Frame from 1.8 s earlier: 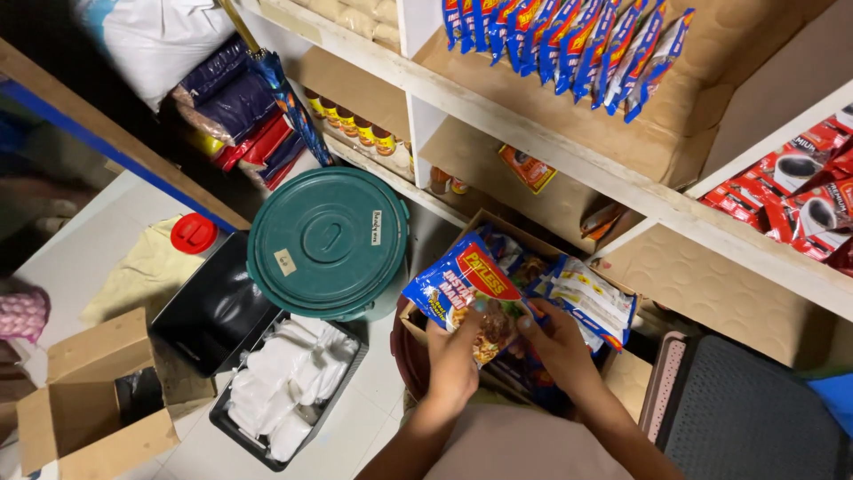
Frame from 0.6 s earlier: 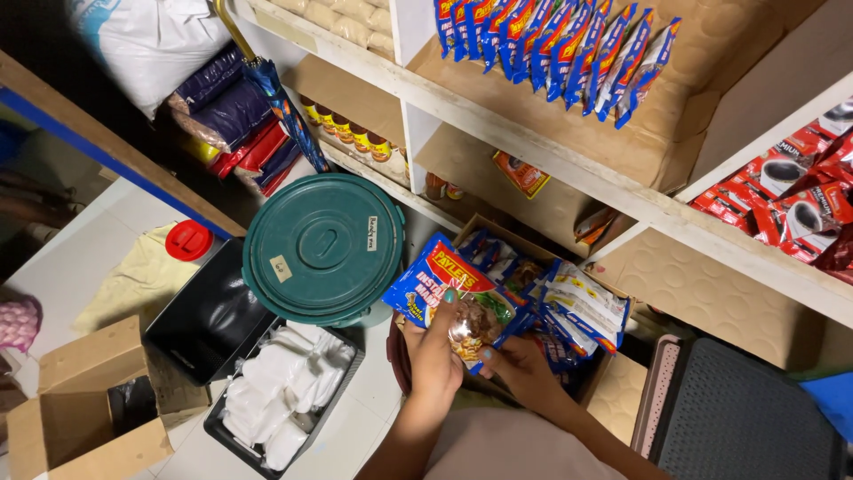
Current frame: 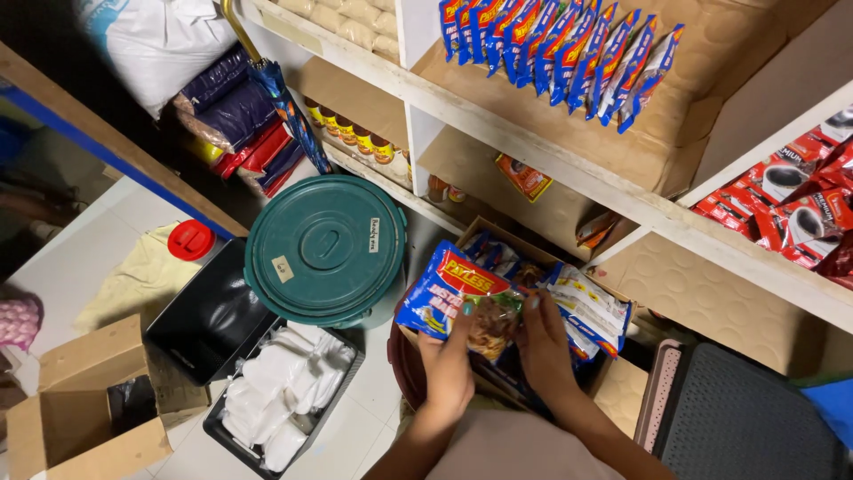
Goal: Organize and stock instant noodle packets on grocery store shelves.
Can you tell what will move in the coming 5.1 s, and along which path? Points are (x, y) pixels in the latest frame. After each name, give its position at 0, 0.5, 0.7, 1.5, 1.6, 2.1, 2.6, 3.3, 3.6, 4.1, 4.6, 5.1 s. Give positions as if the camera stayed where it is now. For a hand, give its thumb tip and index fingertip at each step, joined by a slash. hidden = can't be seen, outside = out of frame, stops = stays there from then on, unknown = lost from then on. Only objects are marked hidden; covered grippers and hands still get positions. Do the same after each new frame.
blue Payless instant noodle packet: (461, 304) (500, 306) (500, 302) (496, 321) (496, 324) (498, 320) (495, 325) (501, 333) (502, 328) (499, 318) (490, 321) (479, 316)
left hand: (462, 312)/(456, 296) (496, 329)/(489, 306) (502, 329)/(496, 310) (448, 306)/(457, 290) (460, 303)/(471, 297) (444, 299)/(467, 296) (467, 312)/(477, 296) (496, 326)/(492, 307) (492, 322)/(487, 301) (481, 312)/(477, 294) (470, 310)/(471, 299) (461, 305)/(462, 296)
right hand: (527, 308)/(521, 302) (573, 278)/(558, 284) (576, 277)/(557, 279) (564, 285)/(543, 300) (554, 287)/(536, 298) (557, 280)/(547, 295) (540, 282)/(522, 281) (543, 280)/(533, 280) (546, 279)/(541, 281) (545, 284)/(538, 291) (540, 288)/(536, 297) (581, 281)/(568, 300)

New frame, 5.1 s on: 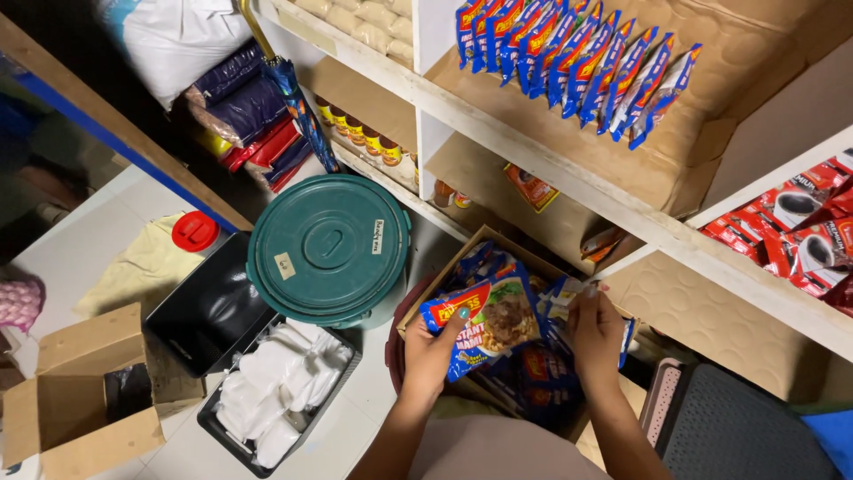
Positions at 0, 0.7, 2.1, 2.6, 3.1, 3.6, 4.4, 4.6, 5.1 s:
blue Payless instant noodle packet: (482, 324) (523, 292) (703, 107) (685, 104) (679, 103) stops
left hand: (464, 312)/(466, 303) (527, 332)/(514, 293) (696, 128)/(709, 88) (676, 138)/(683, 93) (679, 126)/(672, 108) (677, 123)/(668, 113) stops
right hand: (586, 292)/(572, 311) (537, 332)/(544, 293) (736, 117)/(716, 103) (716, 114)/(697, 101) (713, 110)/(691, 95) (705, 112)/(683, 102) (702, 110)/(688, 100) (698, 113)/(688, 105) (700, 113)/(691, 107)

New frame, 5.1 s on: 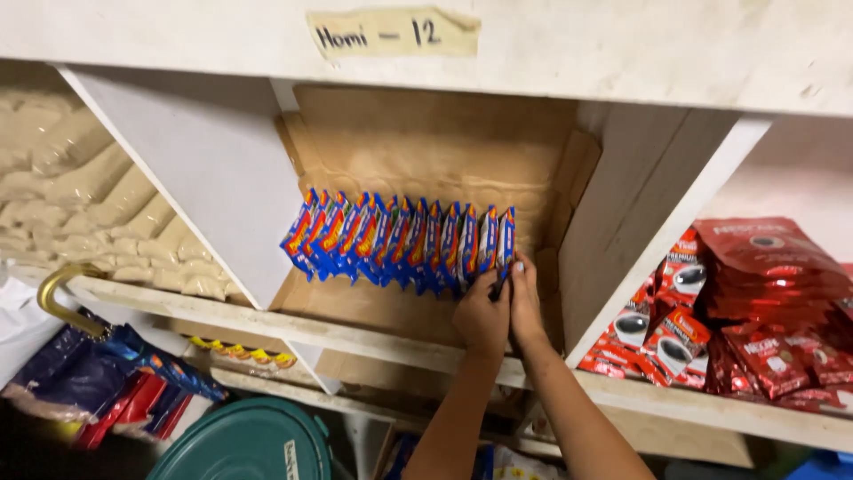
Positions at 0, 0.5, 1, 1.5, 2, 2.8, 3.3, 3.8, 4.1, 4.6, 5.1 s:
blue Payless instant noodle packet: (505, 248) (507, 246) (505, 275) stops
left hand: (506, 280)/(495, 272) (510, 279)/(495, 267) (471, 373)/(451, 359) outside outside outside outside outside outside outside outside
right hand: (521, 264)/(515, 253) (527, 262)/(521, 249) (518, 283)/(534, 258) outside outside/(542, 473) outside outside outside outside outside outside

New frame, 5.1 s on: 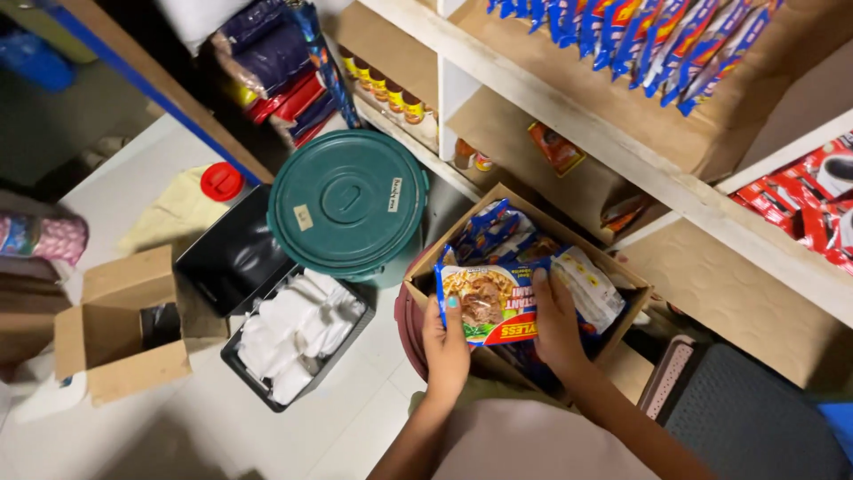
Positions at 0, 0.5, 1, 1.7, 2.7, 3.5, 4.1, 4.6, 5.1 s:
blue Payless instant noodle packet: (492, 303) (492, 301) (529, 308) (494, 297) (499, 311) (533, 293) (553, 233) (670, 162) (731, 105)
left hand: (453, 300)/(463, 302) (440, 293)/(462, 287) (534, 311)/(528, 261) (470, 263)/(483, 271) (465, 247)/(463, 259) (516, 298)/(521, 281) (554, 256)/(550, 234) (675, 184)/(676, 144) (716, 126)/(731, 85)
right hand: (546, 272)/(532, 275) (552, 271)/(537, 283) (548, 294)/(546, 296) (507, 311)/(512, 279) (544, 306)/(542, 289) (594, 252)/(594, 252) (593, 267)/(603, 239) (684, 191)/(709, 159) (775, 106)/(765, 87)

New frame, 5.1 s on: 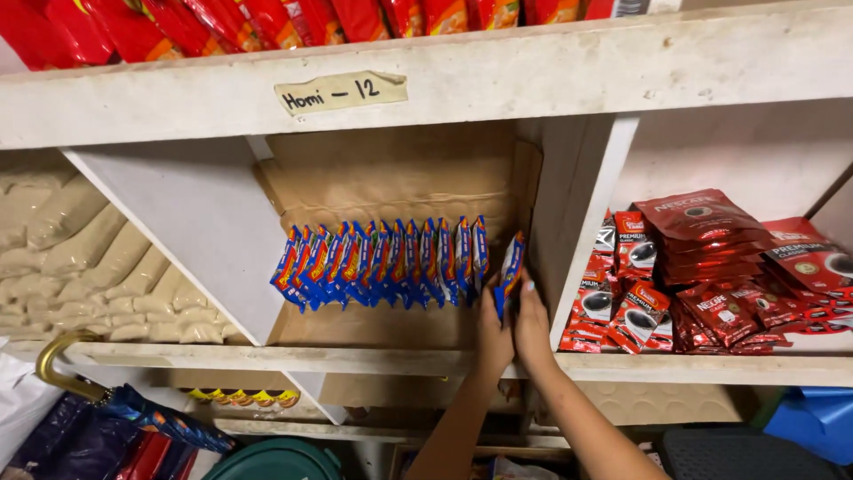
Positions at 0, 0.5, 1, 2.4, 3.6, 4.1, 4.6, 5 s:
blue Payless instant noodle packet: (510, 273) (498, 251) (499, 248) (493, 254) stops
left hand: (508, 303)/(496, 275) (505, 281)/(494, 259) (497, 284)/(494, 270) (485, 306)/(476, 300) outside outside outside outside
right hand: (527, 284)/(515, 269) (512, 255)/(497, 247) (511, 256)/(496, 249) (517, 277)/(510, 268) outside outside outside outside

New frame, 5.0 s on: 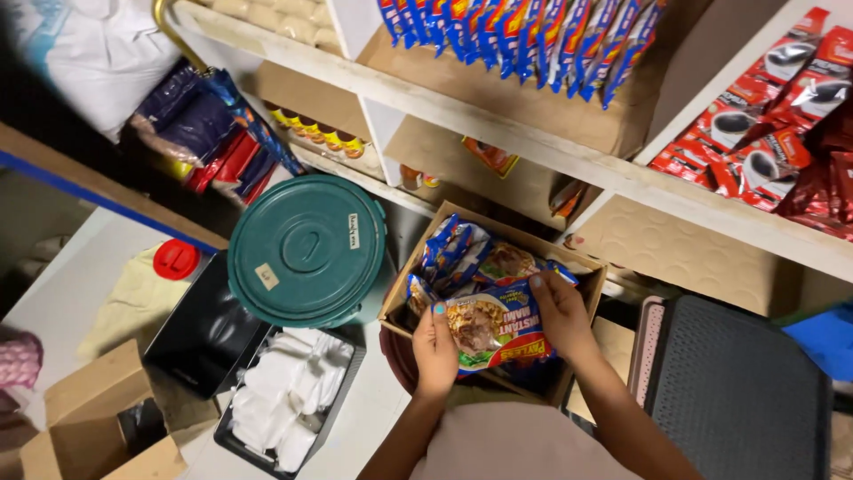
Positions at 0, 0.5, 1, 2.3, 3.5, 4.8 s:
blue Payless instant noodle packet: (490, 327) (496, 321) (501, 319) (525, 319) (521, 304) (514, 317)
left hand: (440, 308)/(455, 317) (444, 302)/(463, 310) (449, 300)/(465, 300) (499, 290)/(504, 302) (483, 297)/(493, 277) (464, 292)/(474, 292)
right hand: (535, 280)/(529, 288) (542, 286)/(529, 293) (559, 287)/(547, 302) (564, 273)/(543, 274) (576, 278)/(566, 282) (572, 275)/(561, 283)

